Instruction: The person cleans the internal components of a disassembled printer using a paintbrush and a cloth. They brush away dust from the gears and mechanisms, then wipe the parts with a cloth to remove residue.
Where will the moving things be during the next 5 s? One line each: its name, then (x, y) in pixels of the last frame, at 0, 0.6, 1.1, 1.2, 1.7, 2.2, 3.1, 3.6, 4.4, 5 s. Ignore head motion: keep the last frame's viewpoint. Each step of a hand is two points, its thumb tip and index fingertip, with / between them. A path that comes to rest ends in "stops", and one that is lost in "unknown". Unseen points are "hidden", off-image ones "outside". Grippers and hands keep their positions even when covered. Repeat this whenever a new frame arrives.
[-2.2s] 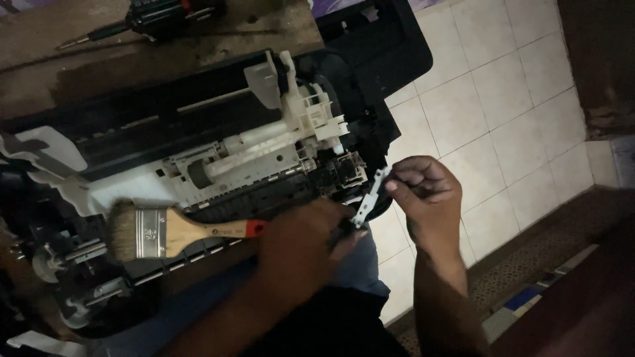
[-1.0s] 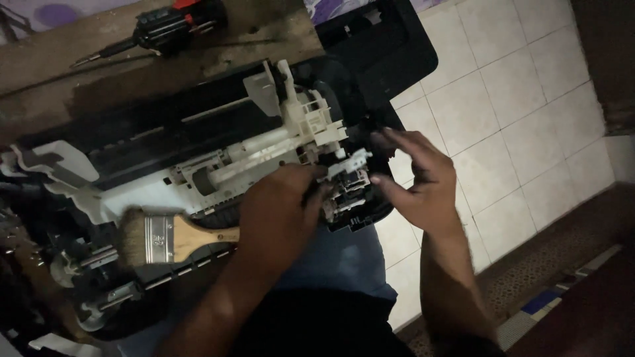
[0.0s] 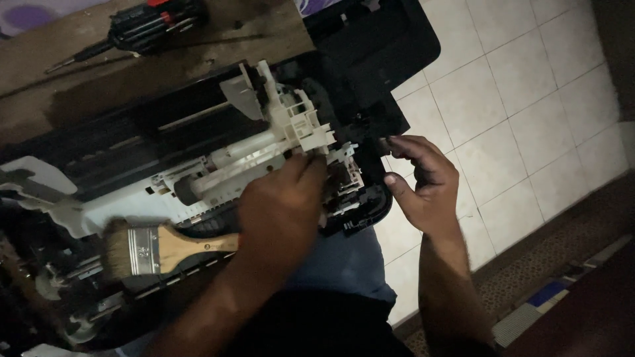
small white plastic printer part: (339, 154) (339, 156) (326, 161) (325, 161) (323, 163) (332, 169) (320, 160) (320, 162) (319, 162) (348, 183)
left hand: (318, 168)/(323, 161) (320, 172)/(314, 164) (311, 209)/(304, 180) (312, 213)/(305, 177) (314, 211)/(308, 178) (293, 228)/(288, 192) (282, 221)/(274, 197) (282, 220)/(275, 194) (281, 221)/(275, 196) (347, 245)/(340, 199)
right hand: (381, 173)/(389, 138) (377, 174)/(380, 143) (354, 166)/(349, 152) (350, 162)/(344, 153) (345, 169)/(339, 158) (353, 173)/(347, 160) (348, 163)/(335, 155) (343, 165)/(335, 166) (338, 160)/(334, 166) (353, 203)/(367, 173)

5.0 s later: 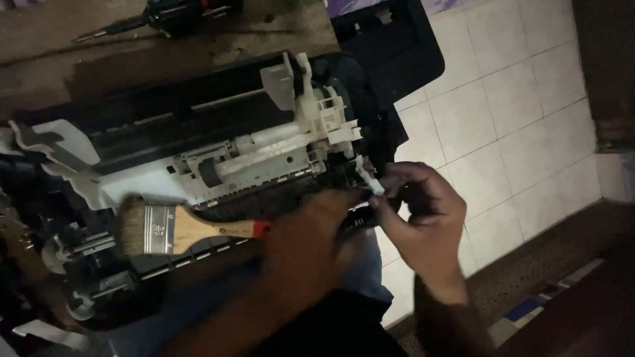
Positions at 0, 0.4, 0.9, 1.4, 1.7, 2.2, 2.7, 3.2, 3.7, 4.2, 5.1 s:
small white plastic printer part: (368, 177) (387, 186) (360, 188) (359, 184) (360, 180) (362, 186) (373, 189) (363, 201) (357, 191) (357, 190) (362, 197)
left hand: (358, 238)/(355, 193) (362, 227)/(360, 211) (340, 217)/(340, 208) (336, 209)/(334, 203) (335, 206)/(340, 190) (335, 207)/(339, 191) (349, 213)/(352, 185) (337, 221)/(342, 207) (328, 210)/(333, 183) (329, 209)/(331, 189) (343, 218)/(334, 210)
right hand: (371, 196)/(388, 168) (359, 204)/(389, 157) (386, 184)/(388, 164) (387, 176)/(385, 164) (381, 181)/(387, 166) (378, 188)/(390, 171) (395, 181)/(400, 181) (385, 195)/(390, 192) (379, 193)/(382, 186) (379, 192)/(383, 185) (384, 187)/(387, 177)

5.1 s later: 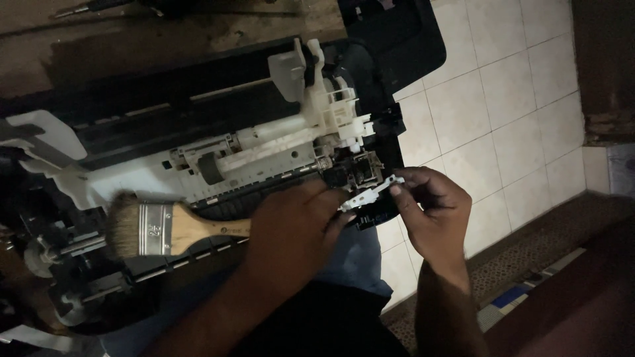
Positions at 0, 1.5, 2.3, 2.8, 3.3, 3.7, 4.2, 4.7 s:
small white plastic printer part: (369, 195) (377, 165) (358, 152) (355, 153) (360, 148) stops
left hand: (349, 218)/(339, 208) (334, 237)/(333, 216) (319, 214)/(319, 193) (331, 208)/(332, 188) (332, 203)/(338, 174) (333, 199)/(338, 175) (334, 202)/(339, 173) (333, 198)/(338, 178)
right hand: (392, 186)/(395, 175) (408, 174)/(389, 162) (375, 152)/(378, 155) (376, 154)/(369, 156) (381, 150)/(383, 145) (380, 153)/(380, 141) (385, 157)/(384, 141) (389, 158)/(385, 143)

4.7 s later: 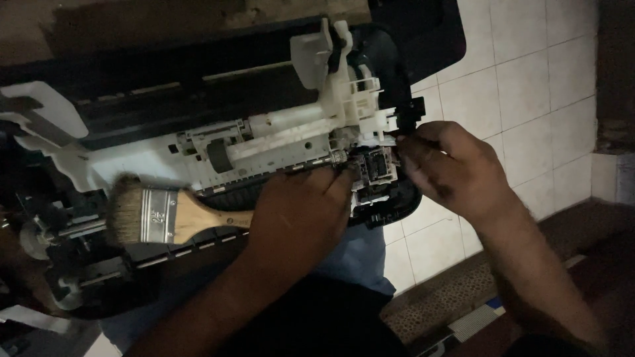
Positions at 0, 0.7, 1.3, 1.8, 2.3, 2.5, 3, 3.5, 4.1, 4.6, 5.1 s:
small white plastic printer part: (375, 142) (374, 143) (376, 144) (373, 143) (383, 158) (372, 159) (388, 145) (393, 139) (386, 140) (386, 139) (387, 149)
left hand: (346, 192)/(352, 172) (347, 199)/(353, 169) (347, 199)/(353, 165) (349, 202)/(351, 167) (351, 197)/(348, 170) (363, 192)/(350, 160) (352, 162)/(365, 144) (375, 156)/(375, 141) (352, 161)/(354, 153) (357, 159)/(359, 164) (357, 168)/(361, 154)
right hand: (406, 154)/(405, 138) (401, 163)/(397, 149) (403, 163)/(391, 149) (401, 161)/(390, 140) (406, 156)/(396, 138) (397, 158)/(393, 140) (442, 161)/(461, 138) (419, 182)/(426, 147) (415, 180)/(406, 138) (411, 182)/(405, 138) (428, 184)/(422, 133)

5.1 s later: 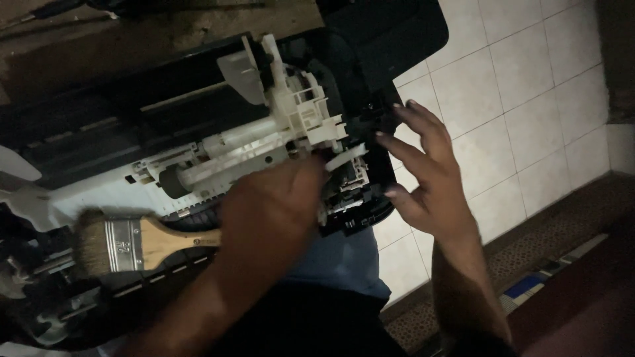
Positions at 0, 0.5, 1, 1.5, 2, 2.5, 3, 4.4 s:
small white plastic printer part: (344, 158) (287, 197) (308, 175) (312, 170) (325, 169) (323, 175) (340, 166) (347, 150)
left hand: (316, 180)/(318, 165) (269, 234)/(266, 216) (296, 205)/(290, 194) (286, 196)/(292, 186) (293, 199)/(297, 183) (298, 206)/(302, 188) (317, 192)/(317, 170) (319, 169)/(322, 166)
right hand: (388, 190)/(380, 137) (419, 199)/(401, 157) (406, 204)/(390, 161) (407, 205)/(390, 162) (362, 183)/(365, 165) (340, 171)/(337, 165) (374, 166)/(386, 151) (381, 180)/(371, 147)

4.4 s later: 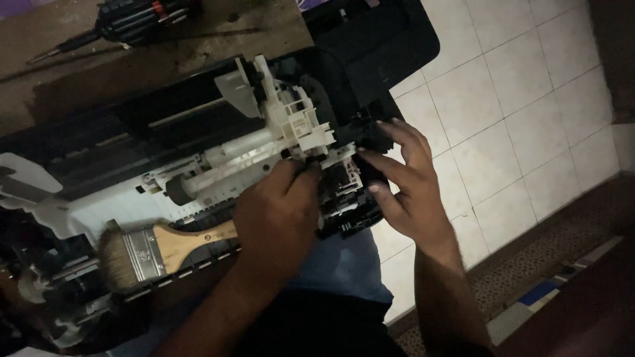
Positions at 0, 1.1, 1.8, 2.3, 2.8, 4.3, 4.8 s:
small white plastic printer part: (337, 156) (274, 289) outside outside outside outside outside
wooden paintbrush with red tip: (173, 248) (173, 248) (173, 248) (192, 248) outside (185, 234) (207, 228)
left hand: (312, 175)/(315, 172) (239, 310)/(222, 270) outside outside outside outside unknown
right hand: (371, 183)/(361, 153) (296, 287)/(292, 272) (226, 310)/(212, 279) (250, 262)/(205, 237) outside (216, 245)/(213, 221) (461, 197)/(470, 189)

